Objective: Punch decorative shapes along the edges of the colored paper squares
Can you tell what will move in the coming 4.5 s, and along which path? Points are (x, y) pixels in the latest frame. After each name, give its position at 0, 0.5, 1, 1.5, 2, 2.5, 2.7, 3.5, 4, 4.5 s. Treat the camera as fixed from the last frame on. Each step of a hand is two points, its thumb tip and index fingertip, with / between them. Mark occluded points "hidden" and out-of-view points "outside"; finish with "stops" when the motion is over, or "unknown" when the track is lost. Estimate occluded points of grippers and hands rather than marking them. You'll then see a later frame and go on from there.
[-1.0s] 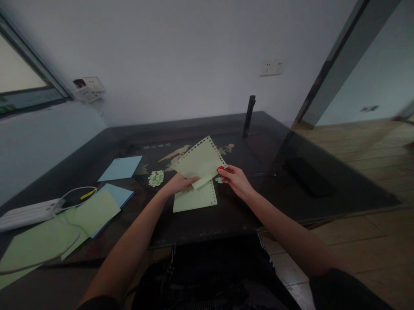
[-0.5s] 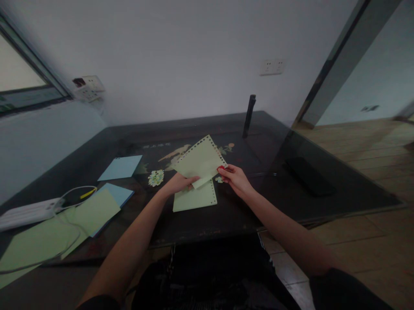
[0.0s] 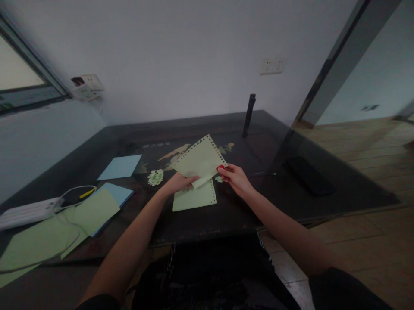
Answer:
left hand: (198, 178)/(190, 186) (198, 178)/(191, 186) (199, 179)/(191, 187) (200, 179)/(193, 186) (200, 176)/(196, 180) (198, 174)/(196, 178) (197, 173)/(195, 178) (197, 174)/(196, 176) (197, 173)/(196, 174) (196, 172)/(196, 170)

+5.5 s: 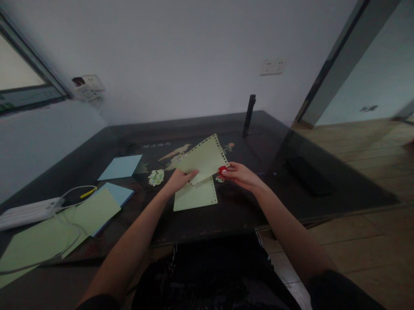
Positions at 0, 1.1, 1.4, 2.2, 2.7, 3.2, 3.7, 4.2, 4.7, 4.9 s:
light green punched paper square: (204, 158) (204, 157) (204, 156) (205, 156) (201, 159) (201, 177) stops
red craft punch: (223, 171) (222, 169) (222, 167) (224, 165) (227, 161) (222, 167) (223, 168) (226, 168) (227, 163) (230, 160)
left hand: (197, 172)/(194, 174) (196, 168)/(198, 165) (196, 167)/(197, 165) unknown
right hand: (222, 174)/(222, 168) (222, 172)/(221, 167) (222, 170)/(223, 164) (222, 167)/(225, 164) (227, 161)/(228, 156) (221, 169)/(220, 166) (222, 170)/(223, 161) (222, 172)/(223, 163) (229, 160)/(228, 157) (233, 156)/(230, 155)

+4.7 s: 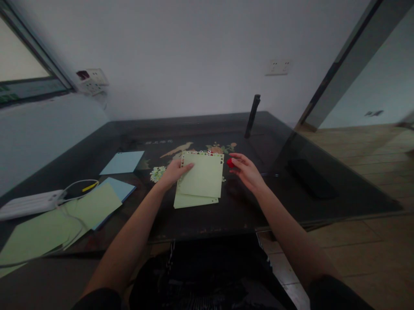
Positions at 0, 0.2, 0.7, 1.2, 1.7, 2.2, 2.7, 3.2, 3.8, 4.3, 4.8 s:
light green punched paper square: (201, 175) (201, 176) (199, 178) (202, 180) (202, 180) (201, 176) (201, 175) (202, 176) (200, 177) (196, 183) (194, 183)
red craft punch: (230, 163) (233, 160) (237, 146) (233, 154) stops
left hand: (194, 165)/(194, 165) (193, 165)/(193, 165) (191, 169)/(193, 166) (195, 169)/(196, 163) (195, 169)/(196, 164) (193, 165)/(193, 160) (194, 166)/(194, 160) (194, 167)/(194, 161) (194, 167)/(192, 152) (211, 178)/(211, 180) (212, 181)/(210, 183)
right hand: (232, 160)/(231, 156) (236, 156)/(232, 155) (235, 149)/(236, 144) (231, 156)/(230, 151) (235, 156)/(229, 152) (231, 152)/(230, 151) (222, 167)/(225, 169) (222, 168)/(226, 171) (220, 170)/(222, 173) (214, 176)/(216, 179) (212, 180)/(215, 181)

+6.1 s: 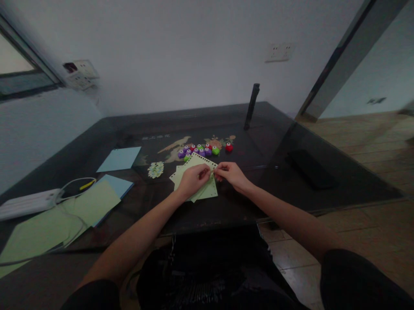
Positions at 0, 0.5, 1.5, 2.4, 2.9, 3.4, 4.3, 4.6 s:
light green punched paper square: (193, 177) (203, 176) (250, 140) (224, 145) (224, 145) (232, 157) (254, 173) (251, 175)
left hand: (208, 174)/(209, 176) (205, 167)/(204, 168) (218, 171)/(220, 170) (212, 155)/(211, 154) (210, 154)/(207, 156) (217, 161)/(216, 159) (243, 198)/(246, 187) (242, 198)/(246, 186)
right hand: (212, 171)/(216, 173) (215, 164)/(217, 167) (266, 137)/(267, 141) (253, 145)/(252, 147) (243, 153)/(243, 155) (247, 152)/(247, 149) (266, 167)/(267, 157) (259, 172)/(257, 164)

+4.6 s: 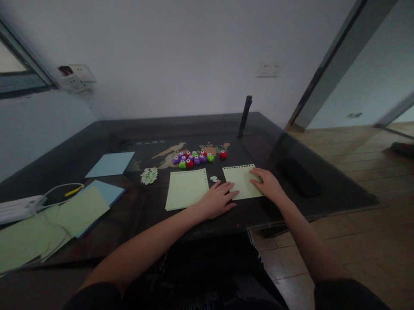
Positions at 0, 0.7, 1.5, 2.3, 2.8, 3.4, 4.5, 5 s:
light green punched paper square: (188, 189) (188, 189) (188, 189) (188, 189) (188, 186) (188, 182) (194, 181) (192, 179)
left hand: (235, 205)/(239, 193) (235, 205)/(237, 190) (188, 173)/(192, 168) (193, 181)/(191, 171) (188, 170)/(185, 160) (180, 167)/(179, 157) (178, 167)/(178, 168) (179, 164)/(178, 162)
right hand: (252, 179)/(249, 172) (249, 180)/(247, 172) (209, 168)/(207, 163) (203, 176)/(204, 171) (202, 176)/(208, 176) (206, 174)/(213, 175) (207, 169)/(207, 165) (209, 166)/(210, 162)

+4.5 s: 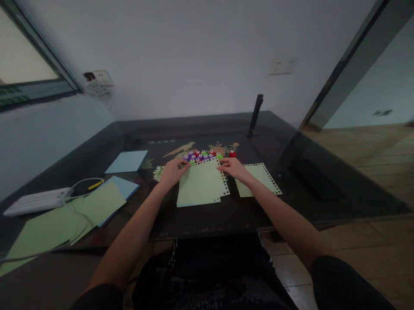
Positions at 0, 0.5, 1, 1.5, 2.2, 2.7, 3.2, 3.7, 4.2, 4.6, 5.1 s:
light green punched paper square: (204, 179) (202, 177) (207, 173) (207, 167) (245, 147) (245, 145) (245, 142) (232, 140) (233, 137) (231, 138) (229, 139)
lime green craft punch: (220, 157) (220, 157) (220, 157) (220, 157) (220, 157) (221, 156) (218, 156) (221, 169) stops
left hand: (189, 165)/(189, 166) (190, 162)/(189, 161) (187, 163)/(187, 163) (191, 163)/(189, 168) (215, 152)/(217, 154) (222, 159)/(216, 155) (221, 160)/(219, 155) (222, 167)/(222, 162) (225, 171)/(223, 166) stops
right hand: (217, 169)/(217, 165) (218, 165)/(220, 161) (221, 162)/(223, 160) (220, 159)/(222, 159) (249, 156)/(252, 157) (251, 156)/(252, 152) (249, 154)/(250, 151) (236, 156)/(238, 153) (235, 156)/(237, 154) stops

